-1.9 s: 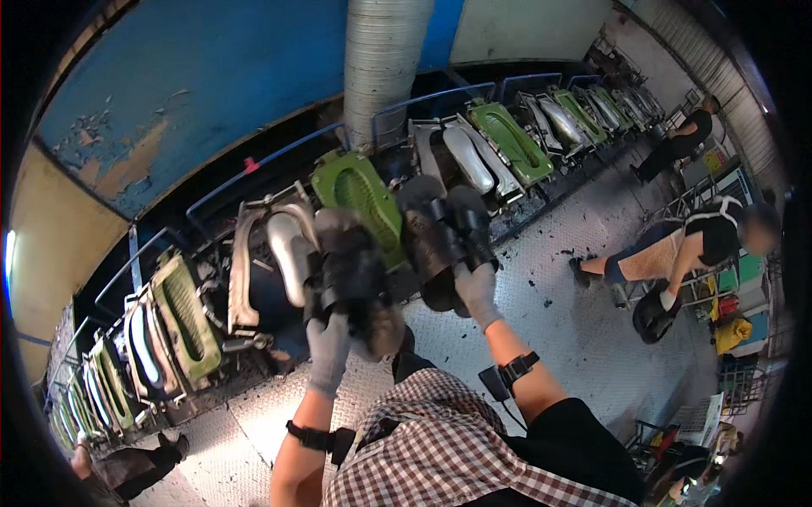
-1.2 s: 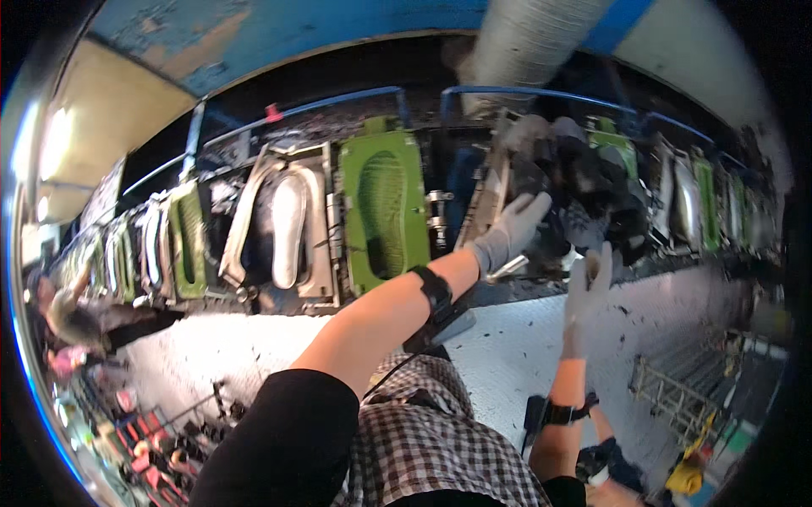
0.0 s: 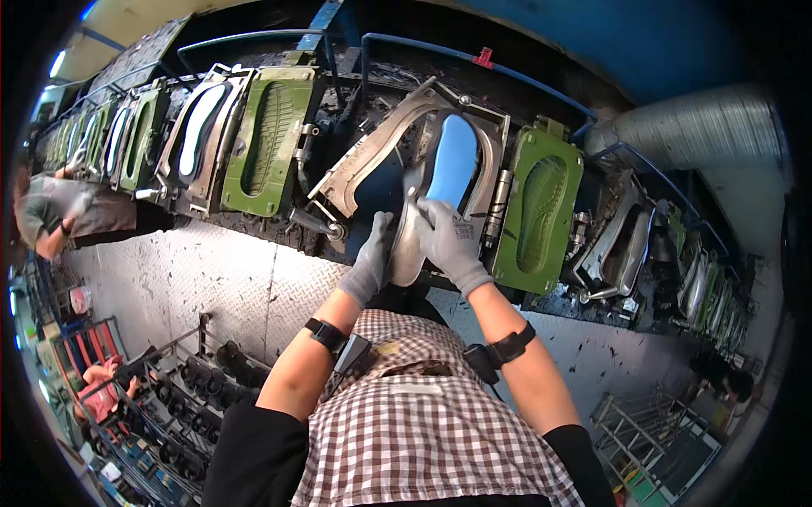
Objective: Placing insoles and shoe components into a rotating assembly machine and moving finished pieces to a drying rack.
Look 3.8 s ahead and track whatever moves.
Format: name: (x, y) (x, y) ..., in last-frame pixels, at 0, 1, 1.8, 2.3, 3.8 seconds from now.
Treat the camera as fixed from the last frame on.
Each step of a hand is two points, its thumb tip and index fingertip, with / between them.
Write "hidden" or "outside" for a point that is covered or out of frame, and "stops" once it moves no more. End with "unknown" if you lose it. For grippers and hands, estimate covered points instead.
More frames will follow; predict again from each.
black sandal upper with blue insole: (450, 162) (438, 206) (459, 181) stops
black sandal upper with blue insole: hidden hidden (666, 248) (667, 267) (619, 251)
left hand: (379, 211)/(403, 215) (448, 185)/(442, 159) (531, 250)/(537, 222) (630, 264)/(617, 245) (628, 236)/(613, 233)
right hand: (419, 214)/(421, 200) (446, 222)/(464, 204) (640, 284)/(645, 289) (670, 291)/(672, 285) (631, 261)/(639, 246)

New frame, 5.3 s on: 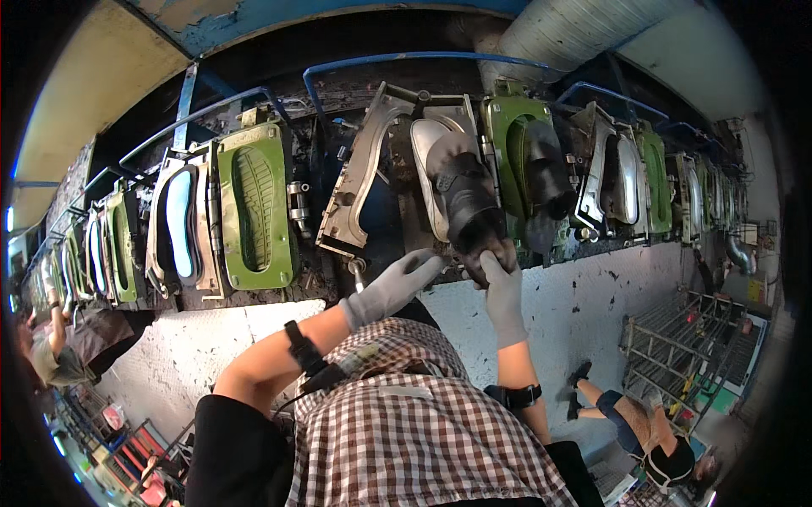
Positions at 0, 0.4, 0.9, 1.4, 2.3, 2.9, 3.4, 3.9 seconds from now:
black sandal upper with blue insole: (467, 203) (480, 138) (452, 111) (417, 197) (443, 174) (456, 181) stops
black sandal upper with blue insole: (546, 177) (546, 177) (546, 177) (546, 177) (546, 177) (609, 174) (676, 180) (650, 164)
left hand: (440, 262)/(434, 243) (409, 151)/(423, 158) (406, 165)/(416, 171) (380, 195)/(391, 190) (435, 145)/(405, 131) (560, 189)/(554, 170) (614, 174)/(603, 171) (583, 242)/(582, 237)
right hand: (488, 250)/(485, 242) (505, 177)/(512, 162) (466, 149)/(470, 122) (430, 266)/(429, 230) (464, 176)/(467, 145) (599, 214)/(599, 199) (665, 204)/(661, 194) (621, 193)/(618, 177)

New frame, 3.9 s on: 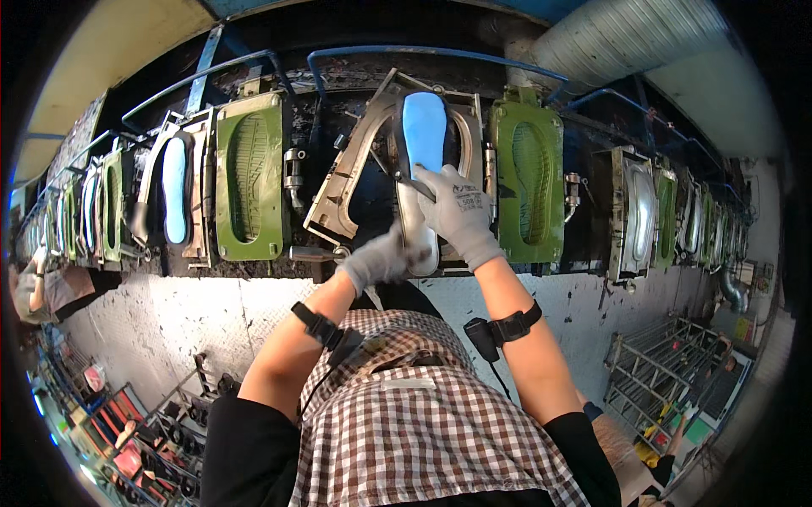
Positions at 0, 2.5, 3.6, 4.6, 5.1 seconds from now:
black sandal upper with blue insole: (422, 142) (464, 87) stops
black sandal upper with blue insole: hidden hidden hidden (481, 373) (639, 249)
black sandal upper with blue insole: hidden hidden hidden (464, 404) (648, 240)
black sandal upper with blue insole: hidden hidden hidden (602, 340) (704, 277)
black sandal upper with blue insole: hidden hidden hidden (604, 290) (699, 269)
left hand: (406, 257)/(413, 251) (435, 400)/(428, 391) (465, 484)/(465, 483) (483, 396)/(458, 393) (634, 275)/(625, 254)
right hand: (421, 195)/(419, 171) (484, 299)/(458, 296) outside/(428, 503) (579, 312)/(573, 295) (671, 282)/(675, 272)

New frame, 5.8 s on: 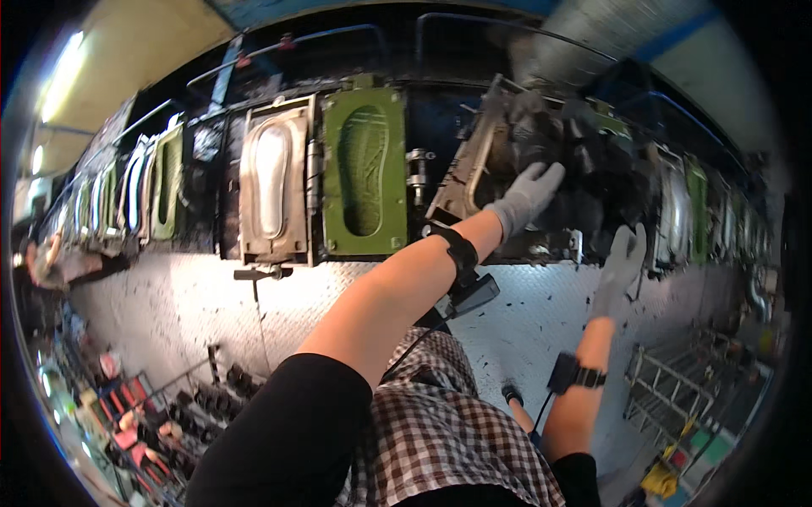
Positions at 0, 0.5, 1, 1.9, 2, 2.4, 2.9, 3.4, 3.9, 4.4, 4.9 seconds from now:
black sandal upper with blue insole: (539, 146) (512, 164) (353, 163) (295, 173) (278, 192) (275, 206) (283, 172) (275, 170) (267, 169) stops
black sandal upper with blue insole: (568, 158) (589, 182) (589, 182) (589, 182) (589, 182) (589, 182) (589, 182) (589, 182) (582, 186) (535, 143) (523, 209)
hinged metal mold side frame: (250, 184) (250, 184) (222, 162) stops
left hand: (563, 173)/(563, 176) (322, 239)/(314, 219) (211, 217)/(205, 202) (258, 209)/(282, 208) (245, 224)/(277, 221) (265, 177)/(273, 168) (280, 142)/(285, 128) (268, 176)/(255, 160) (528, 169)/(508, 148) (533, 200)/(519, 189) (506, 232)/(500, 224)
right hand: (618, 231)/(632, 226) (501, 216)/(508, 208) (356, 206)/(381, 189) (259, 224)/(266, 208) (252, 248)/(259, 229) (288, 210)/(305, 187) (300, 173)/(311, 143) (481, 178)/(499, 171) (589, 208)/(588, 203) (546, 194)/(540, 176) (542, 243)/(541, 225)

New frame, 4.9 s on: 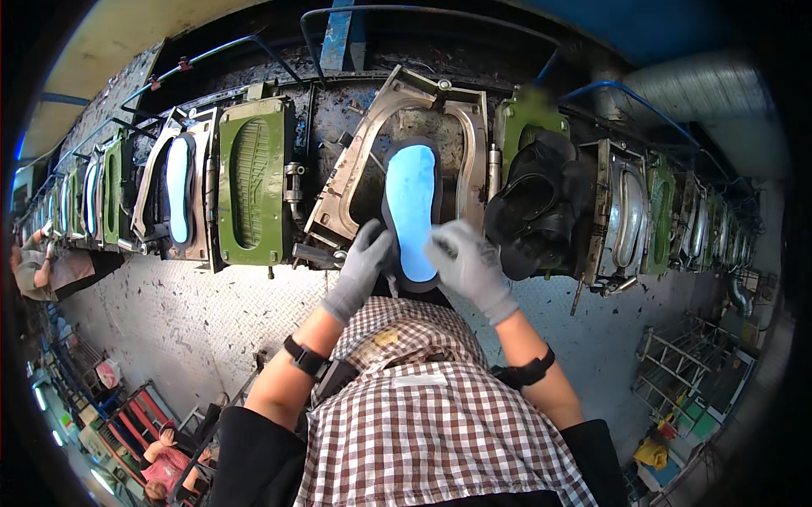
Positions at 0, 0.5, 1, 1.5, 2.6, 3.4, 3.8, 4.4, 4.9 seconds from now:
black sandal upper with blue insole: (412, 212) (429, 199) (436, 174) (452, 175) stops
black sandal upper with blue insole: (523, 203) (523, 203) (523, 203) (563, 195) (658, 243) (613, 240) (620, 249) (627, 216) (639, 221)
black sandal upper with blue insole: (558, 209) (558, 209) (558, 209) (621, 234) (692, 244) stops
left hand: (393, 237)/(393, 226) (430, 174)/(428, 161) (440, 183)/(406, 153) (544, 193)/(547, 187) (598, 254)/(605, 233) (575, 227)/(571, 227) (624, 224)/(603, 203) (628, 189)/(605, 169) (658, 239)/(655, 222)
right hand: (425, 253)/(430, 231) (441, 204)/(451, 176) (483, 207)/(490, 178) (630, 259)/(641, 239) (669, 265)/(665, 255) (617, 283)/(618, 271) (622, 256)/(628, 236) (634, 215)/(636, 194) (682, 260)/(694, 245)

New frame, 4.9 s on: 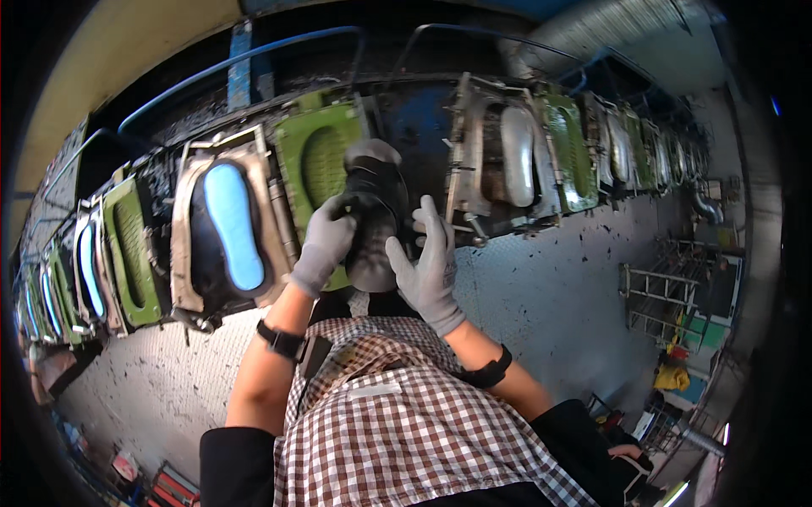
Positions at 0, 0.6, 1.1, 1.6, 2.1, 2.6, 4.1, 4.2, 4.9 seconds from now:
black sandal upper with blue insole: (374, 213) (568, 165) (547, 122) (535, 172) (538, 169) (536, 155) hidden hidden (521, 205)
bunch of black sandal uppers: hidden hidden hidden hidden hidden hidden (487, 496) (488, 497) (556, 258)
left hand: (357, 216)/(351, 190) (512, 142)/(496, 139) (506, 172)/(488, 159) (522, 220)/(515, 203) (511, 154)/(499, 148) (518, 168)/(492, 143) (543, 484)/(539, 490) (541, 486)/(536, 492) outside
right hand: (397, 239)/(428, 197) (577, 192)/(574, 186) (518, 165)/(511, 153) (528, 209)/(522, 191) (527, 174)/(527, 152) (536, 163)/(532, 146) (491, 501)/(476, 504) (491, 501)/(478, 504) (571, 266)/(568, 250)

